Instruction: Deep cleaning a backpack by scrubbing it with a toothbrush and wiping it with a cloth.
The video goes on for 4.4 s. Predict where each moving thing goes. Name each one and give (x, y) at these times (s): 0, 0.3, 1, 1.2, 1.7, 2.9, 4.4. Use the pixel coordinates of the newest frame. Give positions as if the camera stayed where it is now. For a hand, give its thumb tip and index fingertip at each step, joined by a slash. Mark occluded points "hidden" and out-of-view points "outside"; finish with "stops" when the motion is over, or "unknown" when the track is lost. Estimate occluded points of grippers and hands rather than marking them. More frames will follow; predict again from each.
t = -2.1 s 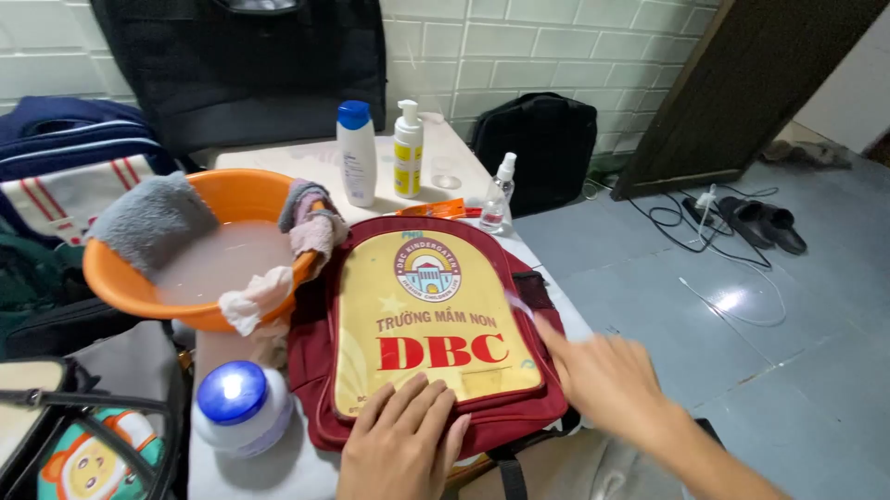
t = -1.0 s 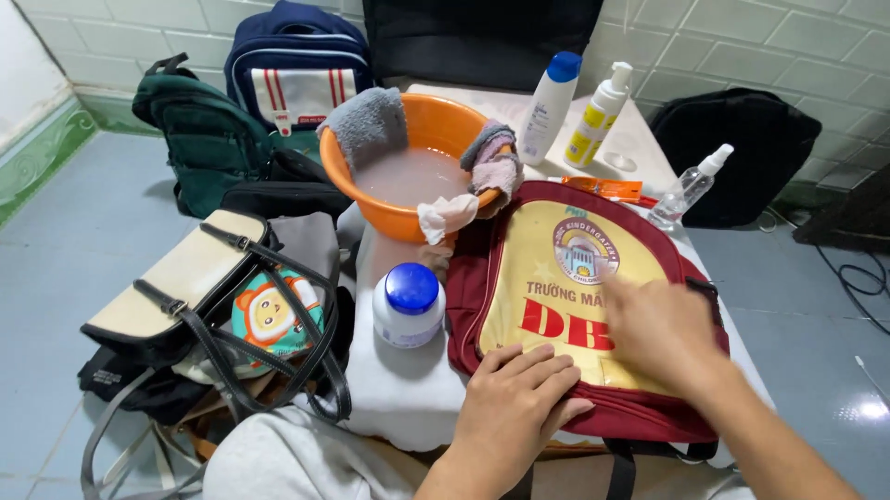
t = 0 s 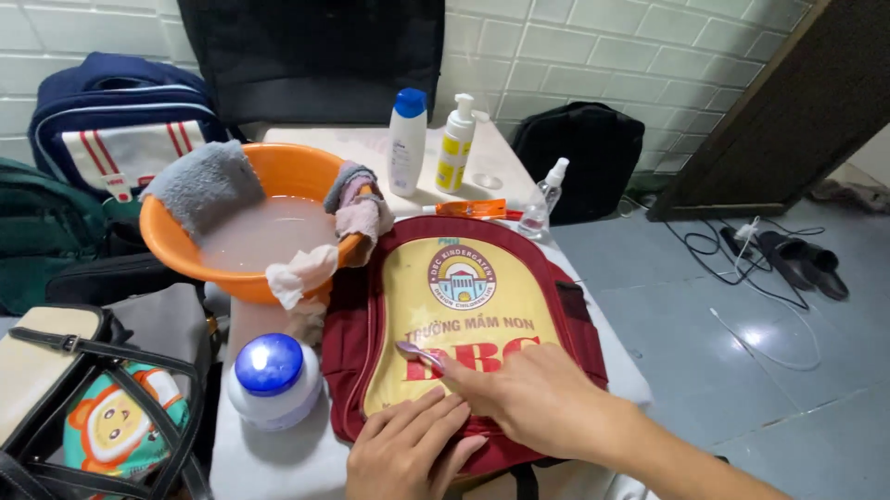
purple and white toothbrush: (428, 358) (451, 364) (487, 321) (429, 366) (469, 288) (423, 344) (399, 312)
left hand: (477, 439)/(464, 410) (477, 441)/(466, 409) (416, 434)/(398, 403) (415, 436)/(399, 405) (414, 433)/(399, 402) (415, 435)/(403, 407) (425, 440)/(404, 404)
right hand: (481, 400)/(448, 364) (510, 406)/(470, 363) (510, 352)/(492, 313) (472, 412)/(453, 367) (483, 310)/(478, 286) (458, 396)/(446, 347) (429, 356)/(427, 311)

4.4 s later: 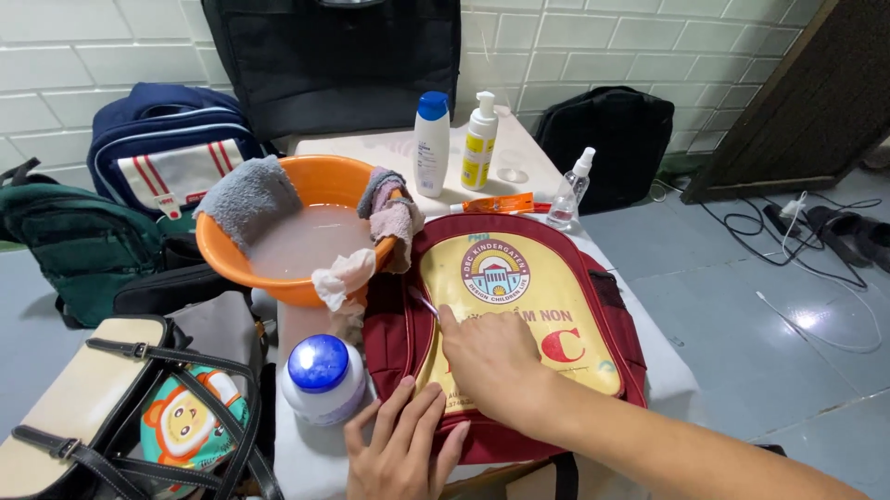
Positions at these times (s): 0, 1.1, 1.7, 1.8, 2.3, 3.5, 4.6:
purple and white toothbrush: (431, 308) (446, 361) (450, 353) (446, 368) (453, 411) (500, 415) (479, 425)
left hand: (463, 430)/(441, 396) (457, 430)/(437, 403) (489, 444)/(401, 417) (481, 440)/(392, 419) (478, 441)/(394, 412) (479, 450)/(406, 404) (475, 455)/(400, 410)
right hand: (463, 350)/(458, 306) (500, 392)/(477, 363) (485, 361)/(476, 344) (492, 388)/(507, 383) (484, 412)/(533, 413) (531, 424)/(550, 414) (528, 444)/(519, 443)

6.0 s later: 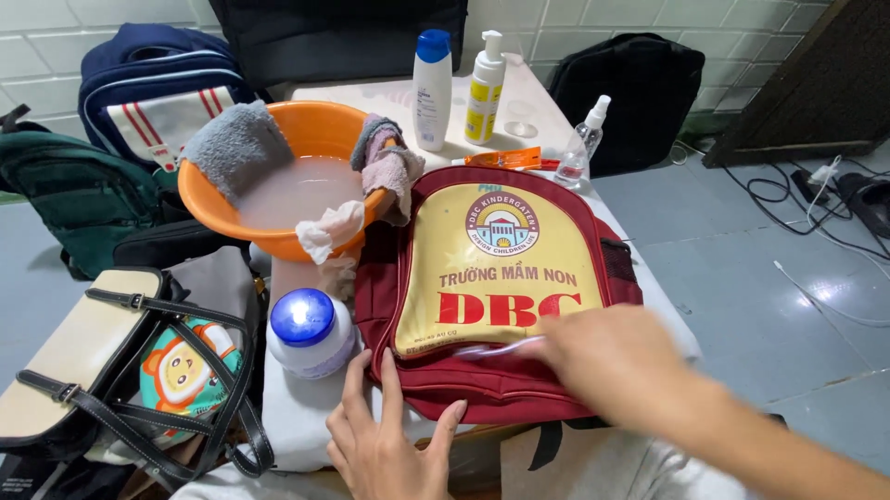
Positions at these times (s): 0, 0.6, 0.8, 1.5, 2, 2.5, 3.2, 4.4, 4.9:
purple and white toothbrush: (501, 349) (498, 336) (510, 276) (433, 267) (414, 297) (395, 292) (429, 273) (443, 292) (436, 241)
left hand: (461, 408)/(391, 357) (456, 406)/(385, 357) (469, 367)/(389, 360) (442, 366)/(429, 338) (440, 360)/(431, 340) (436, 363)/(428, 340) (433, 361)/(426, 338) (438, 363)/(440, 348) (439, 362)/(443, 361)
right hand: (530, 346)/(558, 353) (531, 347)/(557, 364) (568, 309)/(522, 277) (501, 309)/(449, 265) (478, 335)/(435, 299) (446, 338)/(393, 277) (487, 314)/(448, 266) (486, 347)/(464, 282) (473, 291)/(452, 230)

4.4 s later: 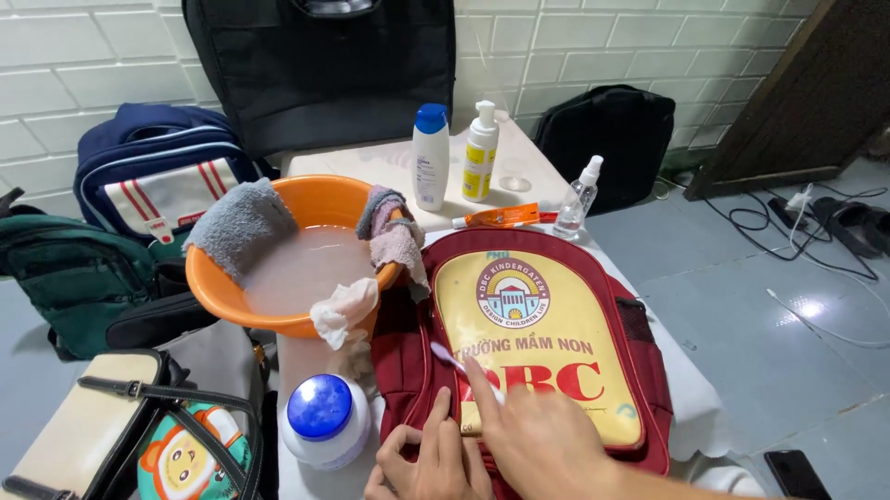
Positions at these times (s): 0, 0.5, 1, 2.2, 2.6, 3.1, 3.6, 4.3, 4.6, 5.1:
purple and white toothbrush: (456, 364) (444, 312) (446, 295) (509, 248) (546, 252) (553, 256) (603, 273) (665, 344) (631, 314) (531, 383)
left hand: (457, 441)/(458, 425) (456, 437)/(461, 437) (459, 439)/(456, 450) (503, 320)/(462, 286) (503, 318)/(461, 285) (502, 318)/(459, 285) (500, 316)/(460, 284) (494, 335)/(466, 310) (486, 429)/(441, 385) (478, 434)/(441, 386)
right hand: (505, 420)/(477, 353) (486, 360)/(460, 300) (486, 339)/(465, 285) (538, 292)/(527, 247) (571, 292)/(567, 250) (582, 286)/(573, 258) (633, 303)/(627, 273) (707, 353)/(666, 333) (693, 370)/(616, 312) (590, 430)/(550, 392)

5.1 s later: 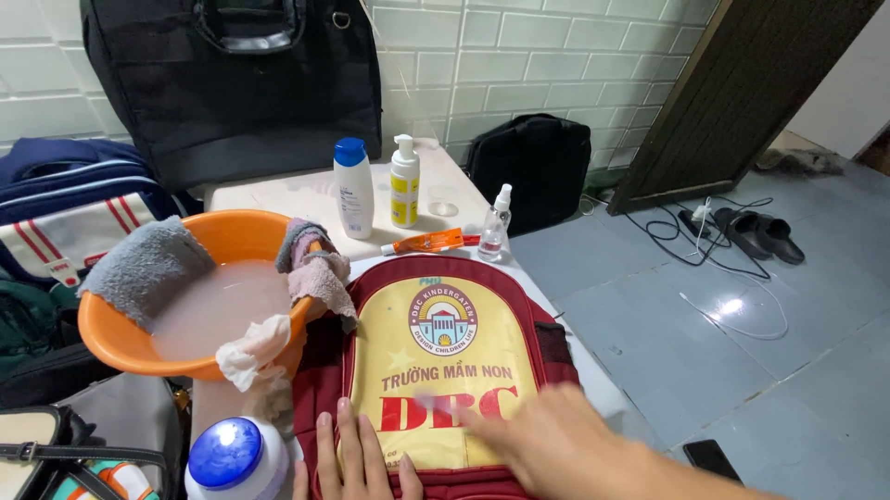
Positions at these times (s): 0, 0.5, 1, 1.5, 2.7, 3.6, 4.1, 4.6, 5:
purple and white toothbrush: (448, 407) (459, 342) (437, 311) (419, 340) (470, 410) (514, 384) (410, 433) (378, 408) (351, 386)
left hand: (403, 462)/(364, 417) (405, 462)/(362, 418) (403, 462)/(364, 418) (401, 463)/(363, 420) (400, 468)/(358, 424) (397, 471)/(357, 425) (433, 482)/(340, 429) outside/(340, 431) outside/(334, 445)
right hand: (502, 448)/(466, 414) (490, 381)/(461, 320) (471, 353)/(440, 295) (441, 365)/(417, 318) (528, 458)/(479, 404) (564, 442)/(532, 379) (479, 493)/(405, 426) (474, 480)/(433, 432) (406, 425)/(368, 381)

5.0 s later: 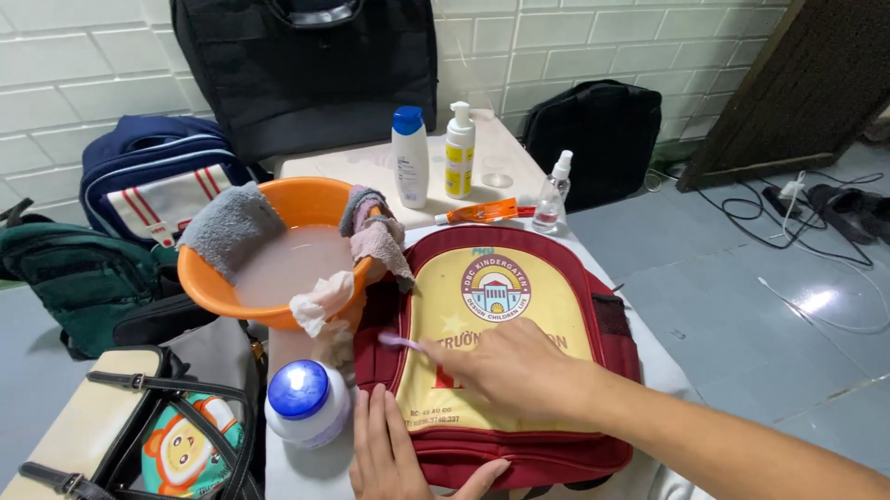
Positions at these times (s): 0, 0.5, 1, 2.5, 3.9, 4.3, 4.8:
purple and white toothbrush: (407, 343) (399, 380) (405, 391) (391, 336) (412, 293) (401, 337) (462, 450)
left hand: (506, 461)/(390, 397) (404, 432)/(390, 400) (440, 434)/(386, 398) (496, 455)/(385, 400) (399, 395)/(397, 401) (393, 395)/(392, 401) (501, 474)/(355, 406)
right hand: (459, 383)/(423, 340) (465, 488)/(425, 384) (451, 475)/(432, 387) (425, 388)/(412, 328) (460, 345)/(426, 288) (448, 386)/(422, 336) (540, 494)/(489, 440)

